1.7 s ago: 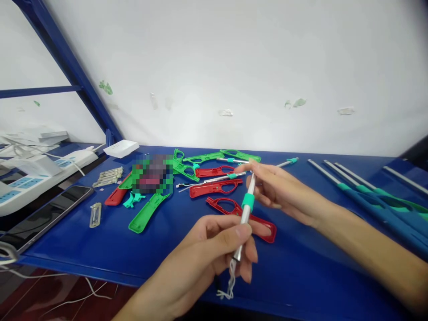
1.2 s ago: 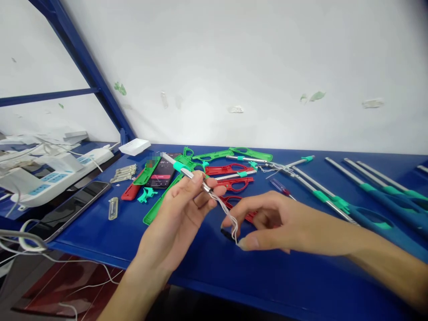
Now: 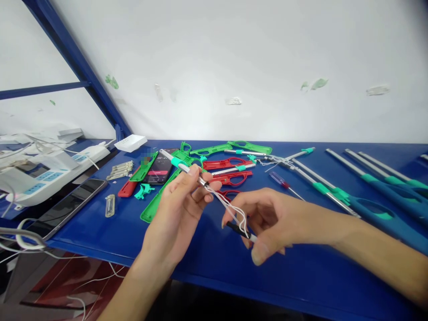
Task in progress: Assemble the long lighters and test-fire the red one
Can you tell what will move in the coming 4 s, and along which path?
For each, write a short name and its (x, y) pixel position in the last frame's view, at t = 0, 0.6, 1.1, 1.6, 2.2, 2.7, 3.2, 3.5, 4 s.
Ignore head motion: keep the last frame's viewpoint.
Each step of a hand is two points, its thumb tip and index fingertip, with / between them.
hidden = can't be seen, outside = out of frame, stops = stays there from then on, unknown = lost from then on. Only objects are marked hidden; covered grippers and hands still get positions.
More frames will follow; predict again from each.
metal lighter tube with teal collar, wires and igniter: (191, 173) (195, 175) (195, 176) (182, 170) (192, 182) (194, 189) (200, 196) (199, 198) (202, 202)
left hand: (208, 160)/(201, 173) (207, 163)/(205, 173) (218, 166)/(206, 174) (209, 165)/(204, 174) (228, 176)/(222, 186) (235, 177)/(216, 203) (244, 179)/(212, 215) (243, 180)/(209, 220) (249, 188)/(208, 220)
right hand: (252, 284)/(221, 230) (259, 296)/(231, 235) (252, 289)/(231, 237) (230, 231)/(215, 215) (231, 201)/(239, 223) (228, 206)/(230, 220) (230, 228)/(233, 255) (231, 227)/(233, 254) (232, 226)/(238, 257)

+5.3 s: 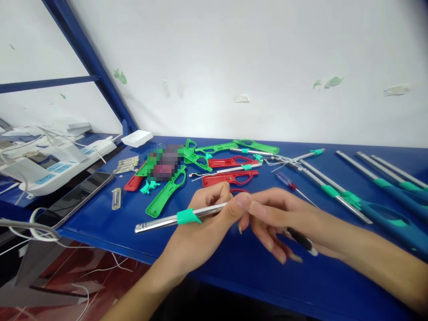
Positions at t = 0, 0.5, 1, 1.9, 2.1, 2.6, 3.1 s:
metal lighter tube with teal collar, wires and igniter: (204, 212) (208, 215) (239, 180) (243, 178) (245, 178) (245, 178) (250, 178)
red lighter shell half: (243, 193) (243, 193) (262, 211) (275, 220) (284, 224) (283, 224) (279, 222)
left hand: (264, 201)/(219, 220) (276, 206)/(240, 226) (234, 205)/(245, 191) (308, 312)/(317, 286) (275, 251)/(297, 249) (265, 232)/(276, 211) (243, 221)/(264, 209)
right hand: (244, 203)/(240, 234) (246, 201)/(257, 235) (261, 162)/(273, 190) (258, 168)/(266, 193) (258, 167)/(269, 193) (260, 167)/(270, 193) (260, 165)/(273, 194)

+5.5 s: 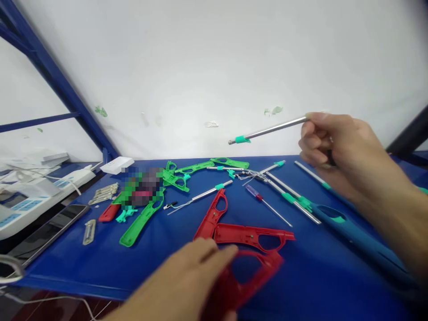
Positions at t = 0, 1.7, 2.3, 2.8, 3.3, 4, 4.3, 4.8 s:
metal lighter tube with teal collar, wires and igniter: (273, 129) (280, 131) (242, 192) (250, 223) (214, 251) (209, 252) stops
red lighter shell half: (234, 284) (270, 262) (265, 258) stops
left hand: (206, 271)/(224, 232) (274, 277)/(279, 261) unknown
right hand: (294, 116)/(303, 136) (305, 124)/(320, 140) (259, 179)/(281, 213) (280, 209)/(317, 265) (246, 244)/(262, 270) (239, 256)/(239, 255) (257, 259)/(242, 261) (285, 281)/(251, 271)

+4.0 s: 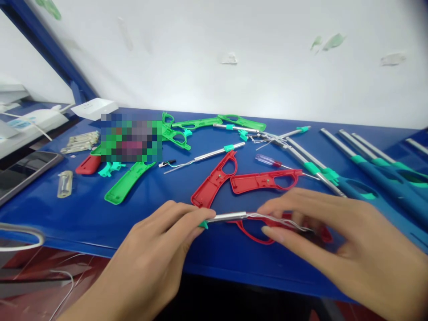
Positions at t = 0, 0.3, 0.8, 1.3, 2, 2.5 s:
left hand: (188, 222)/(216, 218) (179, 224)/(213, 213) (174, 229)/(215, 216) (177, 227)/(215, 215) (187, 224)/(215, 212) (186, 223)/(214, 213)
right hand: (261, 226)/(256, 223) (275, 229)/(256, 228) (298, 249)/(261, 236) (311, 239)/(284, 224) (314, 227)/(290, 220) (311, 227)/(286, 227)

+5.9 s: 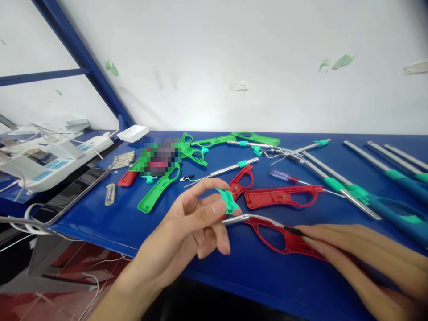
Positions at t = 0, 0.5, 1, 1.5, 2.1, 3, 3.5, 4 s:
small teal plastic trigger: (228, 202) (269, 225) (291, 236) (292, 236) (292, 233) (298, 237) stops
left hand: (240, 201)/(231, 190) (263, 226)/(271, 230) (274, 226)/(293, 232) (281, 226)/(292, 231) (271, 215)/(282, 228) (279, 226)/(292, 234) (260, 221)/(289, 227) (259, 216)/(288, 225)

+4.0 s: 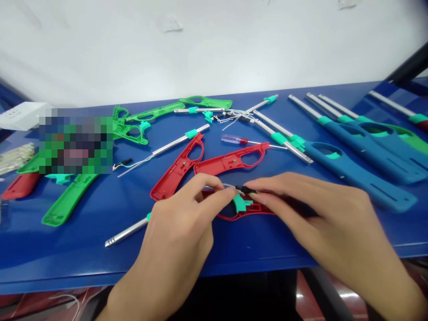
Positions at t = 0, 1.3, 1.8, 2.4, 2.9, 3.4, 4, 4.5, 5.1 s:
metal lighter tube with teal collar, wires and igniter: (154, 215) (151, 215) (153, 213) (164, 208) (165, 207) (165, 206) (159, 208) (156, 209) (153, 209)
left hand: (203, 193)/(235, 193) (207, 194)/(238, 199) (226, 204)/(238, 204) (237, 215)/(240, 203) (238, 219)/(247, 215) (233, 208)/(241, 204) (216, 200)/(241, 200) (203, 195)/(237, 196) (218, 201)/(238, 204)

